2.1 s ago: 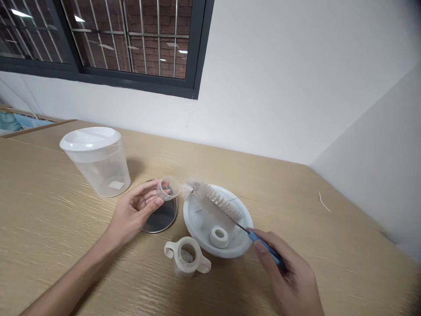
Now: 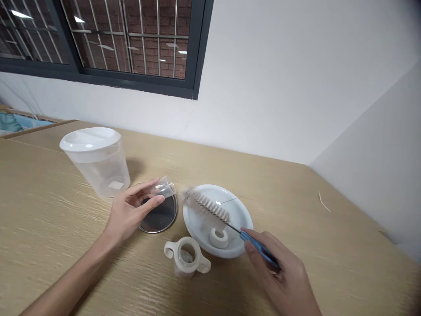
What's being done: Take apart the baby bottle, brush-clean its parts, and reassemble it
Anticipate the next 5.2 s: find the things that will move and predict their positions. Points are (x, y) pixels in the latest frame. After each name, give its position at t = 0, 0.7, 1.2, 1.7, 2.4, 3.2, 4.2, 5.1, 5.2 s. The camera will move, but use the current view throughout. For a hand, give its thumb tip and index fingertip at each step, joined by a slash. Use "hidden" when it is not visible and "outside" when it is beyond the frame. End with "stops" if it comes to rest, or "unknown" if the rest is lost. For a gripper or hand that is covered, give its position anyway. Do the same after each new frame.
bottle brush with blue handle: (222, 220) (232, 214) (232, 211) (228, 214) (233, 212) (225, 219) (235, 212) (233, 213) (227, 218)
clear plastic bottle cap: (164, 188) (171, 197) (172, 198) (170, 197) (173, 197) (174, 196) (169, 193) (176, 199) (176, 198)
left hand: (165, 197)/(160, 180) (167, 203)/(168, 184) (168, 202)/(169, 185) (168, 203)/(168, 185) (169, 203)/(169, 186) (170, 205)/(168, 188) (165, 201)/(170, 185) (169, 203)/(174, 192) (169, 203)/(174, 191)
right hand: (247, 245)/(241, 235) (256, 244)/(248, 230) (252, 242)/(247, 228) (250, 241)/(244, 230) (254, 240)/(248, 228) (251, 244)/(244, 230) (258, 239)/(251, 229) (257, 245)/(250, 232) (255, 246)/(248, 233)

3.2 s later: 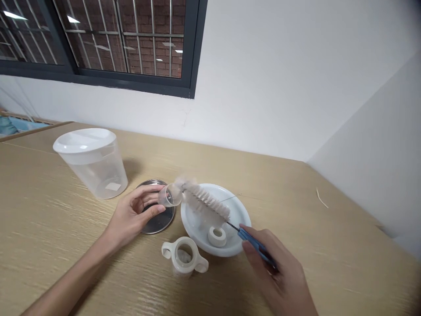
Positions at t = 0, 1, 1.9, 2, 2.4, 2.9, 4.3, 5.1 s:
bottle brush with blue handle: (222, 218) (232, 210) (230, 212) (224, 217) (227, 217) (230, 214) stops
clear plastic bottle cap: (170, 196) (165, 193) (172, 199) (172, 198) (170, 194) (162, 191) (157, 196) (161, 196)
left hand: (166, 205)/(164, 188) (161, 201)/(166, 185) (165, 203)/(171, 192) (165, 204)/(170, 191) (163, 202)/(161, 183) (160, 198)/(160, 177) (155, 197)/(164, 190) (163, 201)/(163, 186)
right hand: (248, 242)/(241, 228) (255, 237)/(248, 227) (254, 243)/(247, 230) (251, 244)/(245, 231) (254, 243)/(247, 232) (256, 240)/(249, 232) (252, 243)/(245, 231) (253, 242)/(246, 230)

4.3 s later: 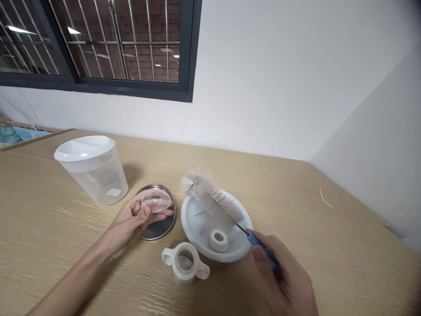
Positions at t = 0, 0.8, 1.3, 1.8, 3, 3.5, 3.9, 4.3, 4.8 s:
bottle brush with blue handle: (229, 218) (228, 215) (234, 212) (234, 212) (242, 209) (241, 209) (243, 209) (237, 211) (232, 213)
clear plastic bottle cap: (156, 202) (160, 202) (163, 206) (151, 196) (149, 194) (149, 195) (152, 200) (160, 209) (168, 205)
left hand: (153, 203)/(163, 195) (162, 207)/(162, 191) (166, 218)/(162, 192) (149, 194)/(159, 193) (145, 189)/(158, 193) (144, 189)/(158, 193) (151, 200)/(158, 192) (166, 217)/(164, 193) (168, 217)/(160, 190)
right hand: (253, 248)/(245, 236) (254, 247)/(246, 234) (256, 244)/(249, 232) (256, 242)/(249, 232) (262, 239)/(255, 233) (261, 238)/(253, 233) (263, 239)/(256, 234) (260, 241)/(251, 233) (253, 243)/(247, 234)

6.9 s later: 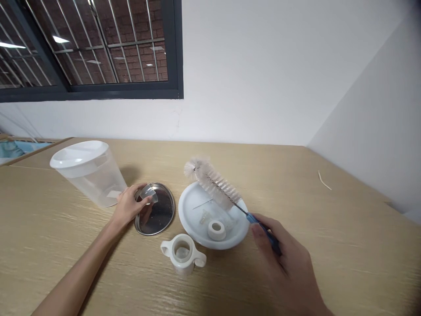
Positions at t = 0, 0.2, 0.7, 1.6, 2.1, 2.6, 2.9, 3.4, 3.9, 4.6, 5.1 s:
bottle brush with blue handle: (228, 198) (228, 198) (229, 197) (248, 183) (251, 183) (243, 192) (226, 201) (220, 208) (230, 201) (223, 205) (228, 203)
clear silicone bottle nipple: (205, 218) (205, 218) (205, 218) (205, 208) (205, 202) (184, 197) (176, 197) (168, 196) stops
left hand: (151, 195)/(147, 186) (151, 195)/(147, 187) (154, 198)/(149, 187) (217, 213)/(208, 210) (210, 209)/(207, 196) (183, 201)/(182, 191) (171, 196)/(172, 194) (161, 195)/(164, 190) (162, 196)/(164, 193) (164, 198)/(165, 192) (166, 199)/(165, 190)
right hand: (255, 225)/(247, 220) (254, 226)/(247, 219) (256, 225)/(248, 218) (278, 215)/(265, 209) (283, 217)/(267, 211) (271, 218)/(258, 213) (256, 227)/(247, 219) (248, 232)/(240, 222) (252, 226)/(246, 218) (247, 227)/(241, 219) (248, 223)/(243, 218)

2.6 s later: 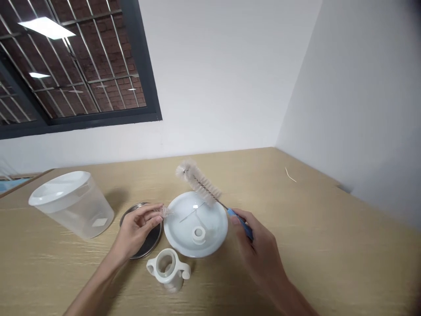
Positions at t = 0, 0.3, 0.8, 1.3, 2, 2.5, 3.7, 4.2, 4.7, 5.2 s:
bottle brush with blue handle: (213, 198) (201, 208) (198, 216) (206, 208) (201, 213) (205, 210) (197, 219) (199, 214) (197, 217) (198, 217)
clear silicone bottle nipple: (165, 212) (157, 213) (149, 213) (148, 217) stops
left hand: (163, 215)/(164, 207) (152, 213)/(155, 211) (143, 214)/(147, 208) (144, 215)/(148, 212) (146, 216)/(149, 211) (147, 217)/(149, 208) (146, 217)/(149, 219) (146, 217)/(150, 218) (150, 220)/(149, 221) (152, 221)/(148, 223)
right hand: (235, 217)/(228, 214) (224, 227)/(219, 222) (221, 233)/(215, 226) (224, 227)/(221, 221) (220, 229)/(217, 223) (221, 226)/(219, 222) (221, 235)/(215, 226) (221, 233)/(216, 223) (221, 237)/(215, 225) (225, 235)/(214, 220)

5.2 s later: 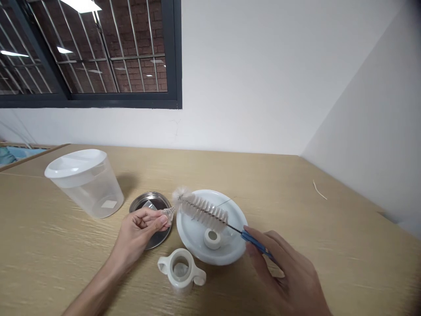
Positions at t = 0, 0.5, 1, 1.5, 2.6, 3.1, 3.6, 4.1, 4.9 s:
bottle brush with blue handle: (221, 222) (225, 222) (218, 228) (218, 224) (230, 214) (214, 225) (223, 217) (220, 223) (218, 225)
left hand: (170, 217)/(163, 218) (168, 215)/(164, 213) (169, 218)/(166, 214) (171, 219)/(165, 206) (164, 213)/(158, 211) (166, 214)/(161, 216) stops
right hand: (253, 249)/(244, 231) (254, 249)/(246, 234) (250, 252)/(241, 234) (250, 250)/(241, 233) (251, 243)/(246, 232) (245, 247)/(238, 234) (248, 247)/(241, 232) stops

